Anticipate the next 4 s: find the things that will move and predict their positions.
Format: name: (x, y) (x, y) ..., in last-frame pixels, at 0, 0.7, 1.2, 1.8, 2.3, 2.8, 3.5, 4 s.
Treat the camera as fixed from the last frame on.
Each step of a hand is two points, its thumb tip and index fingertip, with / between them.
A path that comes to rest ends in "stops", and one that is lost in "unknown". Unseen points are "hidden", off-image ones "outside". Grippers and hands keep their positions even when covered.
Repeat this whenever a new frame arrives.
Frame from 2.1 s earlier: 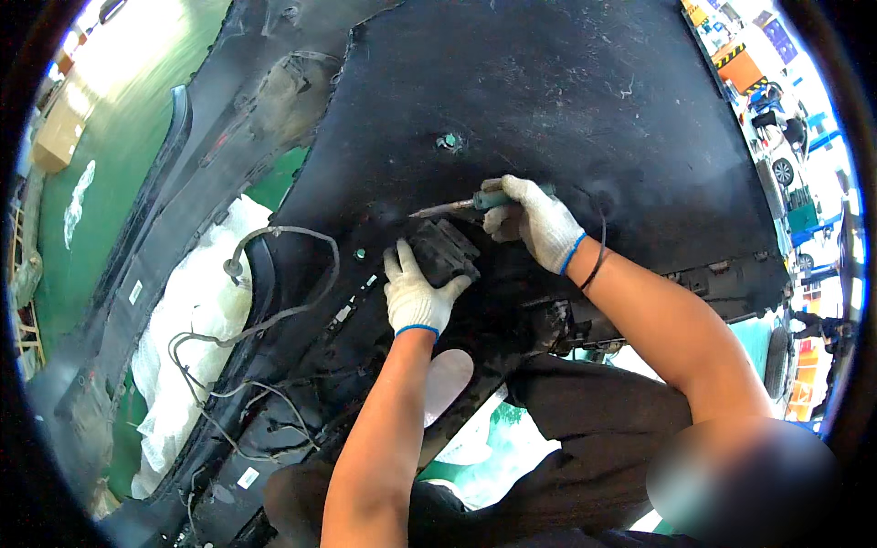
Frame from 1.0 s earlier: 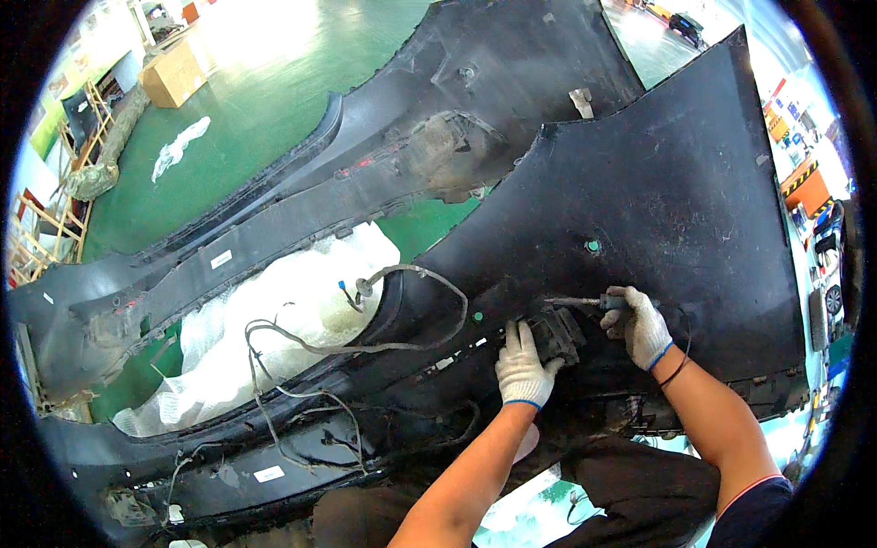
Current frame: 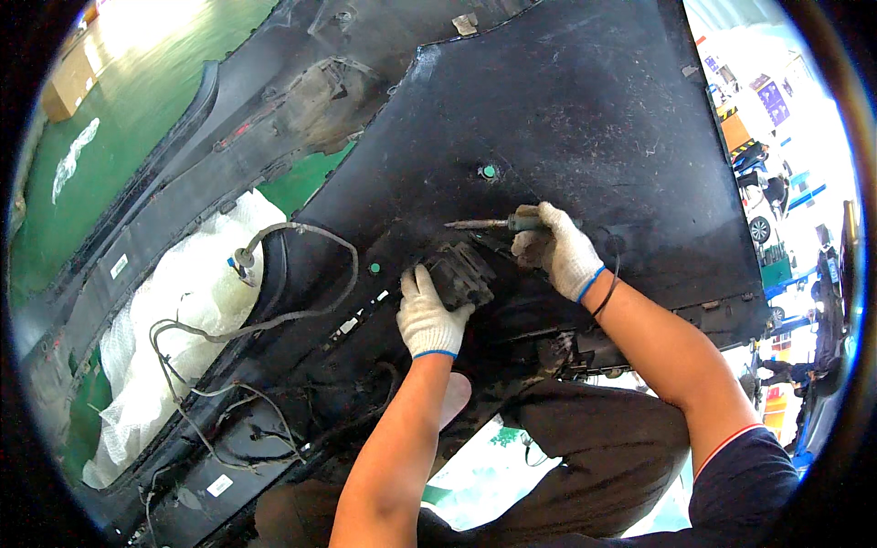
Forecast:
green-handled soldering iron: (513, 223) (656, 233) (638, 235) (583, 249) (581, 306) (561, 301) (459, 329) (454, 349)
black plastic bracket: (459, 277) (466, 276) (464, 275) (456, 286) (452, 290) (448, 300) (441, 302) (440, 303)
left hand: (468, 309)/(416, 265) (463, 308)/(424, 263) (463, 311)/(433, 266) (466, 316)/(436, 283) (456, 306)/(397, 321) (441, 288)/(398, 331) (442, 302)/(394, 328) (438, 308)/(395, 328)
right hand: (545, 203)/(519, 212) (722, 244)/(674, 217) (708, 241)/(657, 218) (636, 233)/(605, 233) (619, 274)/(588, 290) (599, 280)/(573, 290) (511, 302)/(476, 311) (503, 307)/(457, 327)

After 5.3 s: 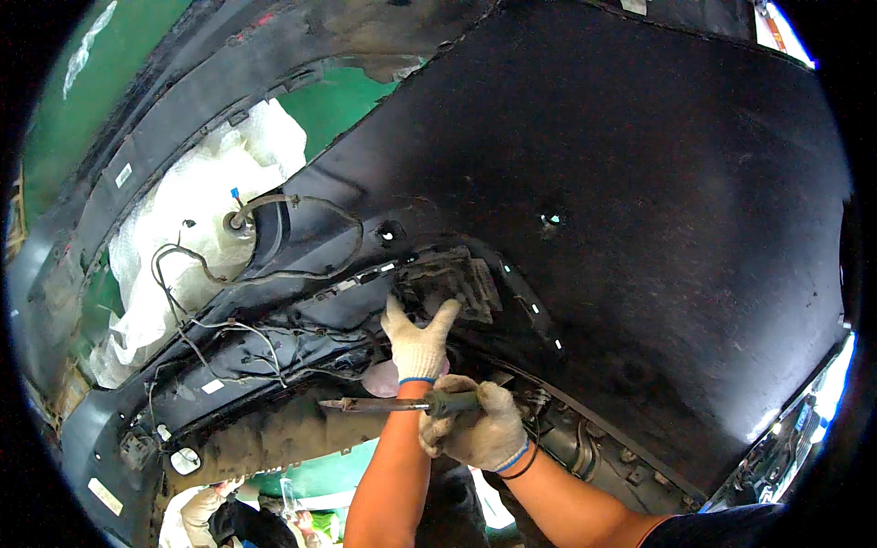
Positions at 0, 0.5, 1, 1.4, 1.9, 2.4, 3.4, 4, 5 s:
green-handled soldering iron: (423, 404) (421, 404) (419, 405) (420, 407) (420, 406) (416, 403) (407, 402) (405, 402) (399, 404)
left hand: (454, 304)/(388, 295) (471, 300)/(392, 287) (470, 301)/(391, 286) (473, 302)/(394, 285) (476, 300)/(399, 284) (477, 304)/(400, 286) stops
right hand: (496, 382)/(434, 384) (494, 382)/(436, 384) (492, 381)/(436, 388) (493, 381)/(434, 388) (491, 381)/(435, 386) (484, 379)/(432, 384) (475, 377)/(420, 383) (473, 376)/(418, 384) (471, 384)/(414, 385)

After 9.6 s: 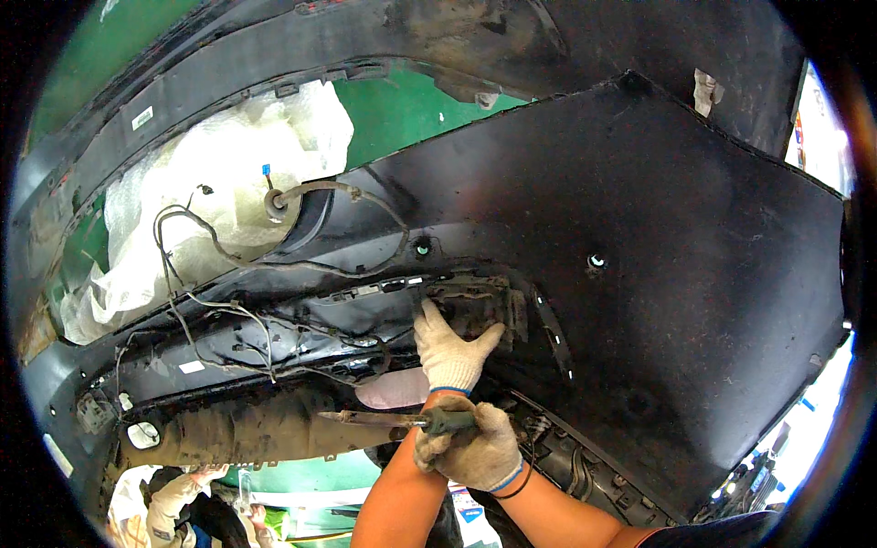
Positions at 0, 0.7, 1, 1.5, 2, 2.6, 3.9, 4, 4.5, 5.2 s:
green-handled soldering iron: (422, 421) (417, 425) (413, 426) (457, 388) (688, 408) (655, 467) (587, 407) (546, 322) (512, 258) (481, 284)
black plastic bracket: (473, 310) (472, 310) (470, 311) (464, 307) (482, 300) (478, 290) (490, 296) (492, 295) (470, 301) (463, 300)
left hand: (496, 329)/(423, 301) (494, 330)/(420, 300) (491, 331)/(417, 300) (476, 329)/(414, 295) (489, 325)/(443, 294) (465, 300)/(452, 280) (483, 312)/(433, 285) (486, 311)/(437, 284) (479, 321)/(432, 297) (473, 331)/(425, 305)
right hand: (493, 404)/(440, 399) (487, 406)/(429, 404) (488, 407)/(423, 403) (527, 396)/(462, 373) (710, 471)/(700, 402) (659, 519)/(676, 455) (539, 422)/(535, 415) (510, 366)/(511, 348) (501, 314)/(479, 292) (486, 325)/(470, 310)

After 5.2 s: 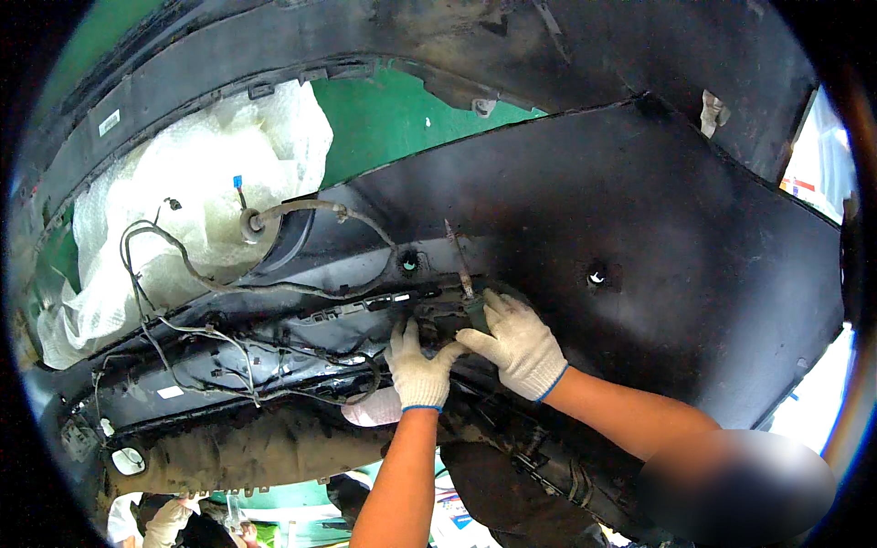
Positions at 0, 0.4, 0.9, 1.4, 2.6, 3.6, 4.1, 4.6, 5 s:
green-handled soldering iron: (473, 301) (474, 300) (476, 298) (477, 299) (480, 296) (478, 295) (454, 344) (432, 372) (339, 353)
left hand: (462, 346)/(410, 321) (461, 344)/(409, 321) (461, 342)/(409, 318) (461, 344)/(411, 318) (462, 343)/(409, 316) (461, 342)/(410, 315) (446, 342)/(403, 317) (448, 339)/(401, 310) (449, 333)/(390, 294)
right hand: (479, 343)/(462, 329) (481, 341)/(466, 328) (477, 341)/(470, 330) (488, 339)/(467, 326) (482, 337)/(466, 323) (481, 339)/(465, 324) (470, 382)/(446, 372) (438, 419)/(418, 405) (351, 408)/(329, 394)

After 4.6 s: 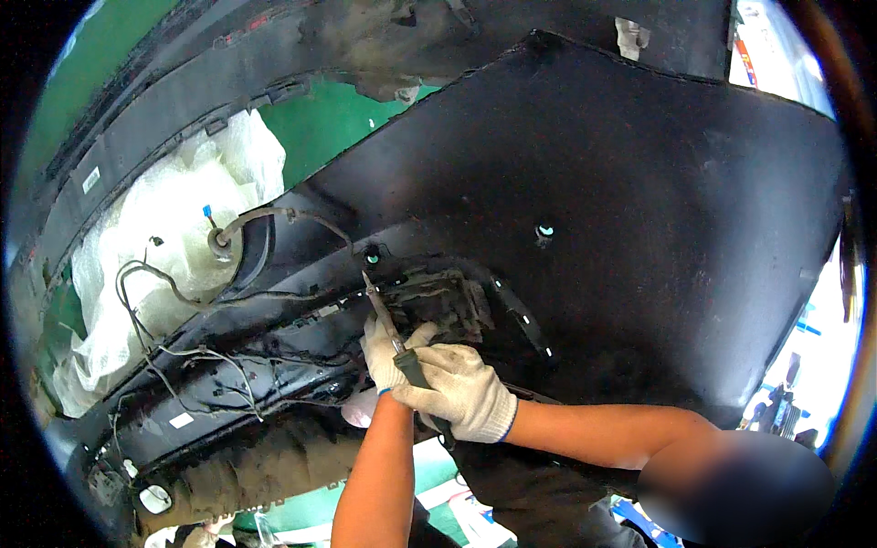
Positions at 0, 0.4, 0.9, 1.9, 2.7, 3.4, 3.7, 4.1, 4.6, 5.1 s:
green-handled soldering iron: (403, 355) (306, 343) (291, 315) (600, 439) (498, 376) (459, 373) (463, 366) stops
black plastic bracket: (438, 308) (445, 297) (444, 295) (442, 290) (470, 289) (457, 281) stops
left hand: (429, 326)/(382, 306) (428, 320)/(365, 291) (412, 294)/(396, 261) (426, 302)/(397, 242) (450, 319)/(443, 278) (442, 306)/(435, 268) stops
right hand: (419, 403)/(390, 388) (327, 398)/(301, 384) (338, 367)/(316, 338) (601, 468)/(624, 431) (476, 400)/(478, 385) (427, 395)/(439, 382) (429, 391)/(441, 377) (429, 390)/(441, 377) (431, 391)/(443, 378) (437, 386)/(448, 377)

